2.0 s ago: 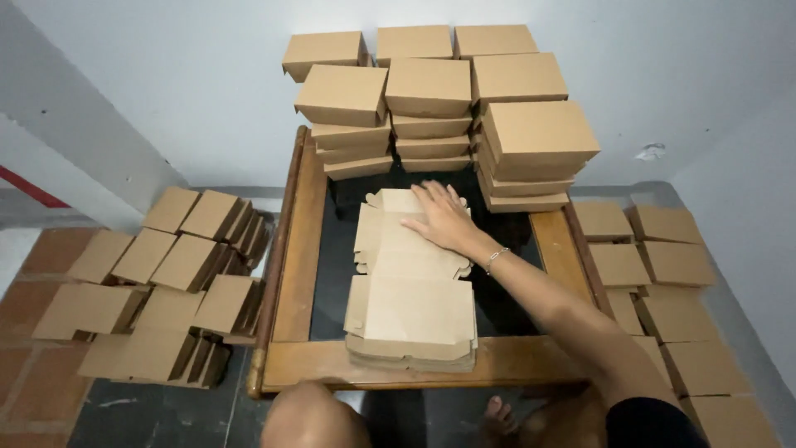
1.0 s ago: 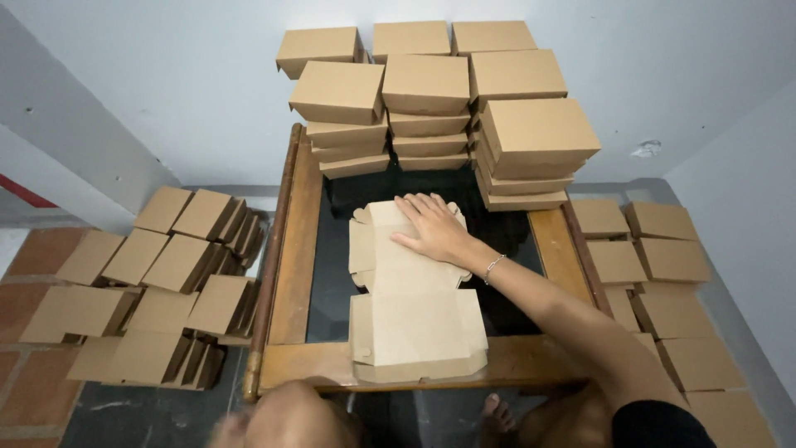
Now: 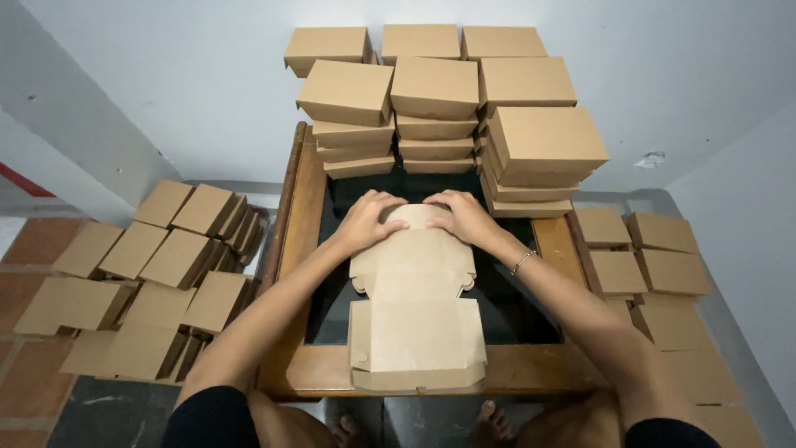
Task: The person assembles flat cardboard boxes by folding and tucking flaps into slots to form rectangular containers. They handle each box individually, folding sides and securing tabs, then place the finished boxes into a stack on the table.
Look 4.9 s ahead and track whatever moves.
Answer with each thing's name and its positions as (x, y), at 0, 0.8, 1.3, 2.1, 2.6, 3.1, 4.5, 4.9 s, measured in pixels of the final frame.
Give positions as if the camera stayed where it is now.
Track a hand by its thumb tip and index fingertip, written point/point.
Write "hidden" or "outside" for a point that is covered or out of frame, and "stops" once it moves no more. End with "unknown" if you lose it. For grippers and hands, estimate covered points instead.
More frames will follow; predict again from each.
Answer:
left hand: (409, 227)/(406, 205) (388, 220)/(406, 197) (377, 217)/(386, 208) (376, 213)/(377, 217) (392, 228)/(383, 222) (406, 236)/(406, 226) (449, 294)/(447, 255) (452, 289)/(450, 249)
right hand: (426, 225)/(423, 203) (442, 215)/(434, 194) (445, 214)/(442, 201) (455, 217)/(444, 215) (442, 234)/(441, 222) (441, 229)/(443, 226) (375, 224)/(384, 217) (390, 226)/(403, 218)

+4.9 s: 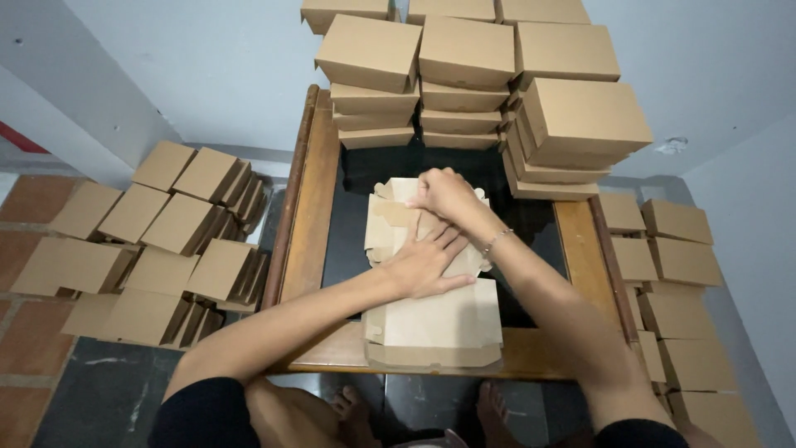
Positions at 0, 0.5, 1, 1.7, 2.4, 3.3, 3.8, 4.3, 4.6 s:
flat cardboard box blank: (432, 296) (432, 277) (425, 274) (425, 273) (431, 269) (441, 240) (440, 231) (435, 239) (431, 240)
stack of flat cardboard blanks: (432, 276) (432, 276) (432, 276) (432, 276) (432, 276) (442, 241) stops
left hand: (475, 282)/(473, 238) (444, 256)/(422, 208) (466, 258)/(448, 201) (406, 244)/(406, 198) (412, 220)/(413, 192) (434, 180)/(440, 165) (439, 183)/(442, 163) (433, 177)/(440, 168) (437, 166)/(439, 170)
right hand: (409, 210)/(423, 202) (450, 206)/(465, 205) (454, 198)/(468, 202) (447, 230)/(455, 203) (431, 279)/(433, 233) (431, 333)/(416, 268) (460, 201)/(462, 181) (464, 201)/(467, 190) (433, 241)/(436, 221)

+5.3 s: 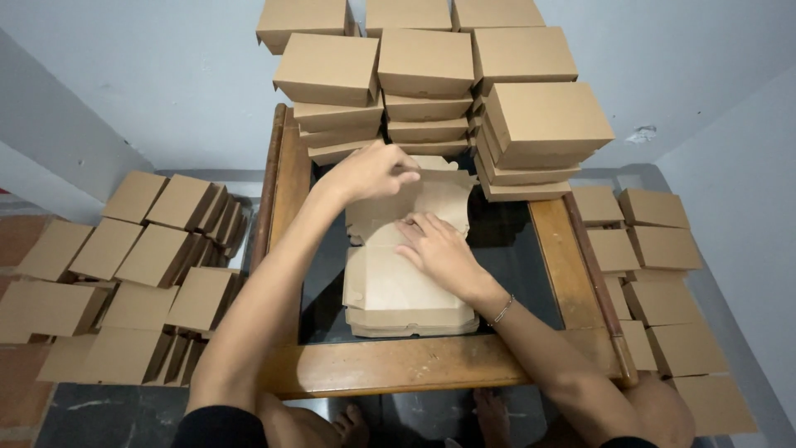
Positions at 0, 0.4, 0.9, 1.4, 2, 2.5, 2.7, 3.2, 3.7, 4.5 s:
left hand: (417, 182)/(423, 178) (427, 205)/(429, 177) (402, 186)/(403, 182) (419, 215)/(428, 211) (405, 250)/(432, 216) (403, 239)/(405, 202) (393, 239)/(387, 192) (389, 221)/(380, 188) (440, 302)/(444, 239) (425, 339)/(447, 274)
right hand: (394, 250)/(398, 227) (389, 263)/(388, 230) (390, 263)/(385, 239) (387, 281)/(382, 240) (391, 317)/(375, 301) (416, 223)/(411, 208) (415, 223)/(413, 211) (426, 218)/(433, 207) (429, 219)/(434, 210) (373, 222)/(385, 209)

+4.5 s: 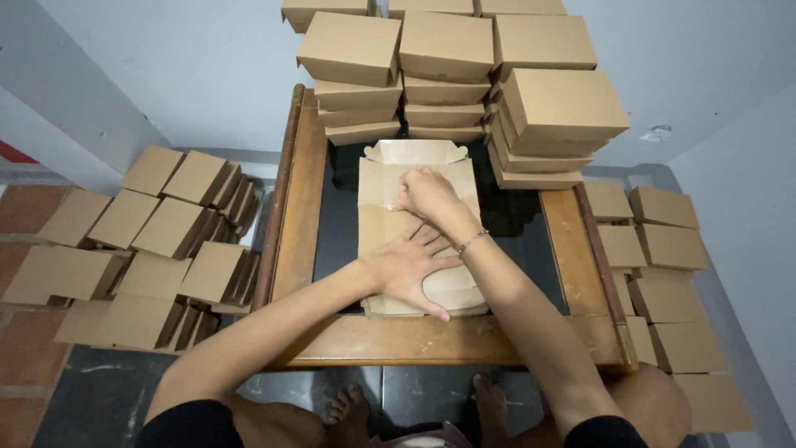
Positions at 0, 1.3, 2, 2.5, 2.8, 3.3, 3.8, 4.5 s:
flat cardboard box blank: (419, 246) (419, 243) (419, 241) (418, 243) (418, 245) (420, 249) (418, 237) (415, 226)
left hand: (444, 326)/(467, 264) (366, 219)/(356, 207) (368, 203)/(366, 185) (368, 197)/(373, 186) (380, 207)/(380, 205) (436, 258)/(439, 206) (410, 200)/(419, 201) (422, 158)/(433, 164)
right hand: (393, 211)/(405, 198) (449, 209)/(456, 196) (452, 210)/(457, 196) (452, 210)/(458, 195) (453, 211)/(456, 206) (453, 202)/(454, 203) (486, 177)/(478, 178) (419, 237)/(421, 228)

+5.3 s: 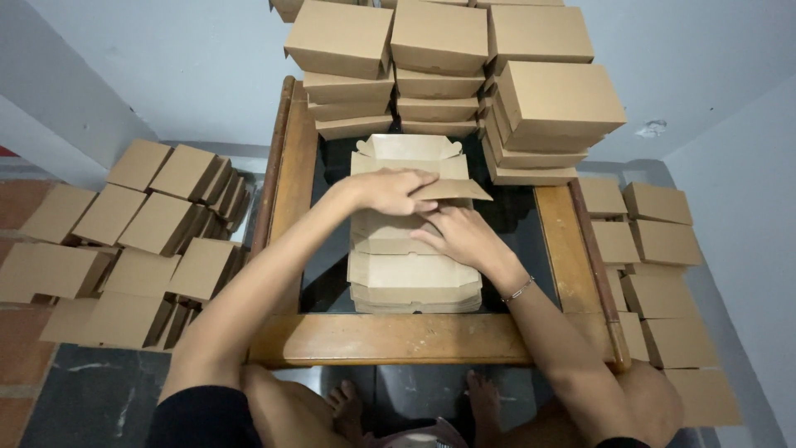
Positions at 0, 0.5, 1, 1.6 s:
left hand: (440, 203)/(437, 187) (423, 248)/(437, 203) (394, 210)/(396, 181) (391, 211)/(392, 188)
right hand: (407, 232)/(416, 216) (425, 243)/(442, 248) (434, 206)/(431, 180) (443, 189)/(440, 185)

